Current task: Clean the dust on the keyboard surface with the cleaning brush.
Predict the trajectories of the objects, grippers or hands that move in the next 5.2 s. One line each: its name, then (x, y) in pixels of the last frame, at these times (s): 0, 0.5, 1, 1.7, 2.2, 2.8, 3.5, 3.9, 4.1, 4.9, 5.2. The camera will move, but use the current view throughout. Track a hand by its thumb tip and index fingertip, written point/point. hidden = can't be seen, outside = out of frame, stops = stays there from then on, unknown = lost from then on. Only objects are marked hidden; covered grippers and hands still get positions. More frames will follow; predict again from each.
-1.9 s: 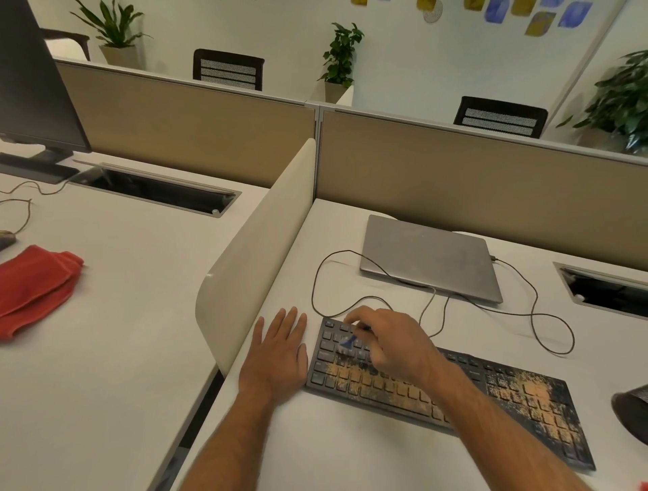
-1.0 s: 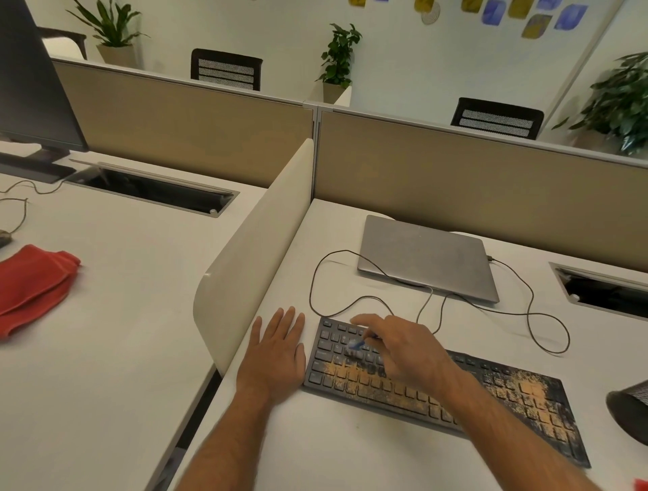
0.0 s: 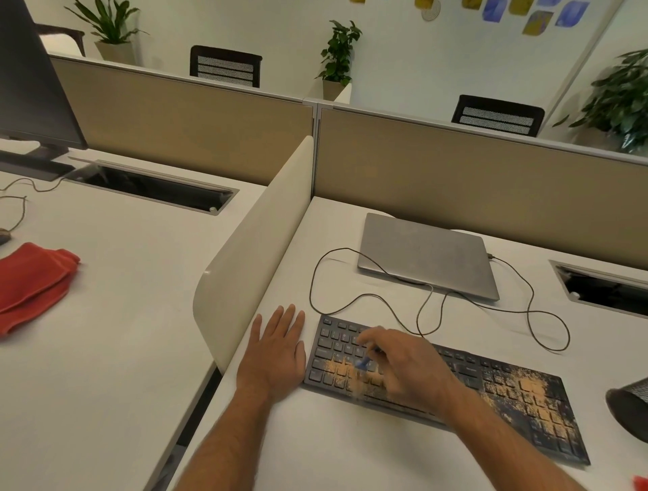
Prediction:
small blue cleaning brush: (366, 360) (363, 346) (359, 357) (351, 357) (340, 352) (339, 346) (349, 354) (342, 358) (329, 367) (336, 376) (340, 363)
right hand: (369, 356)/(357, 337) (370, 357)/(355, 334) (365, 354)/(353, 334) (358, 356)/(344, 332) (348, 363)/(331, 336) (346, 353)/(331, 326) (347, 356)/(335, 331) (345, 360)/(329, 338) (342, 376)/(322, 354) (350, 381)/(330, 362) (352, 382)/(331, 356)

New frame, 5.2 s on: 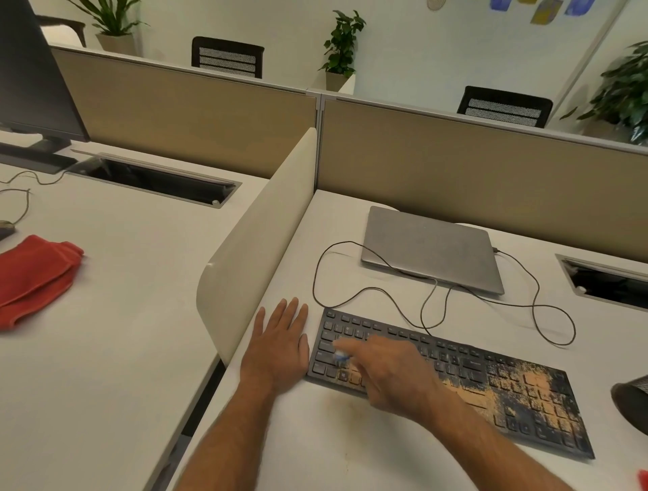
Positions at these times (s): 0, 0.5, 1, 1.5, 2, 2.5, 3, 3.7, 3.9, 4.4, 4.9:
small blue cleaning brush: (343, 355) (340, 370) (341, 370) (344, 385) (339, 363) (343, 360) (354, 371) (357, 363) (362, 351) (354, 360) (368, 360)
right hand: (355, 374)/(335, 349) (351, 378)/(333, 358) (354, 382)/(341, 378) (352, 377)/(343, 377) (354, 373)/(341, 367) (355, 380)/(345, 378) (365, 374)/(354, 372) (369, 370)/(357, 365) (371, 358)/(362, 352) (367, 368)/(358, 366) (378, 354)/(370, 353)

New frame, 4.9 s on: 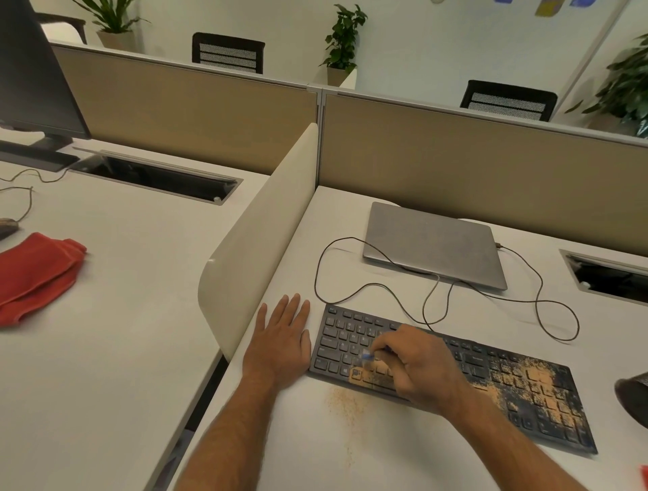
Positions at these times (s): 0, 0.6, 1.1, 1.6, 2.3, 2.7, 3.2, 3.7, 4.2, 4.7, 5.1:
small blue cleaning brush: (370, 355) (368, 362) (359, 358) (353, 377) (345, 364) (364, 371) (370, 372) (370, 383) (374, 371) (364, 388) (382, 390)
right hand: (379, 349)/(372, 349) (376, 354)/(368, 354) (371, 365)/(361, 363) (367, 387)/(358, 389) (360, 373)/(350, 372) (375, 377)/(365, 375) (382, 374)/(371, 373) (382, 385)/(372, 385) (387, 378)/(375, 372) (375, 402)/(364, 396) (393, 395)/(383, 392)

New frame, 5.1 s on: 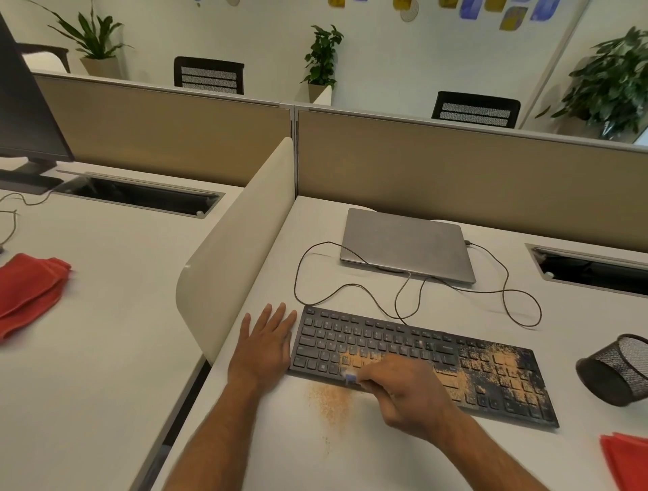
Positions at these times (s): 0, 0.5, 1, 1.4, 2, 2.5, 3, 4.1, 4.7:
small blue cleaning brush: (353, 379) (366, 371) (370, 368) (352, 370) (349, 350) (347, 346) (347, 350) (350, 346) (351, 338)
right hand: (364, 381)/(355, 380) (380, 376)/(369, 376) (383, 376)/(374, 374) (365, 374)/(355, 373) (361, 351)/(353, 350) (358, 349)/(350, 345) (358, 349)/(351, 348) (363, 349)/(354, 347) (361, 344)/(351, 341)

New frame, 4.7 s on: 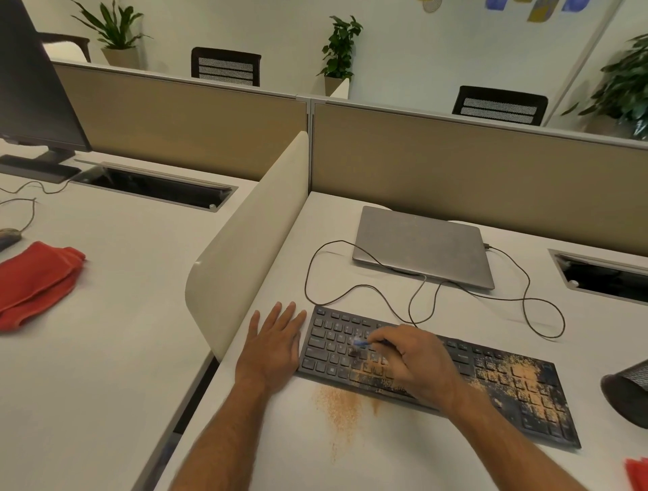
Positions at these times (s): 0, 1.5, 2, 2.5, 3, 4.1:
small blue cleaning brush: (362, 343) (363, 358) (374, 350) (375, 368) (373, 340) (367, 368)
right hand: (373, 350)/(363, 346) (375, 362)/(364, 357) (388, 353)/(378, 349) (385, 364)/(376, 362) (388, 345)/(378, 341) (380, 371)/(371, 369)

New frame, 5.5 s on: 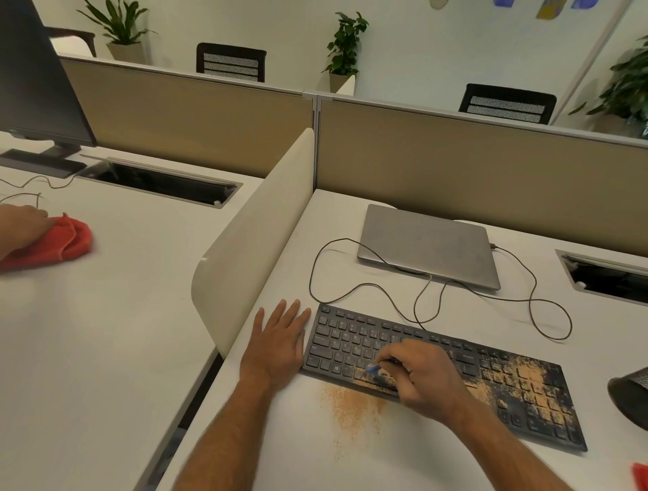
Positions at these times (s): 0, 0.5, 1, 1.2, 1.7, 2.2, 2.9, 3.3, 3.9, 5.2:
small blue cleaning brush: (376, 368) (366, 363) (357, 366) (359, 378) (360, 375) (363, 353) (374, 375) (361, 356) (369, 380) (394, 389)
right hand: (385, 366)/(377, 366) (377, 359)/(368, 357) (375, 386)/(356, 379) (376, 386)/(361, 385) (377, 372)/(364, 367) (372, 354)/(365, 355) (377, 363)/(373, 365) (373, 362)/(364, 361) (379, 377)/(370, 379) (407, 390)/(400, 390)

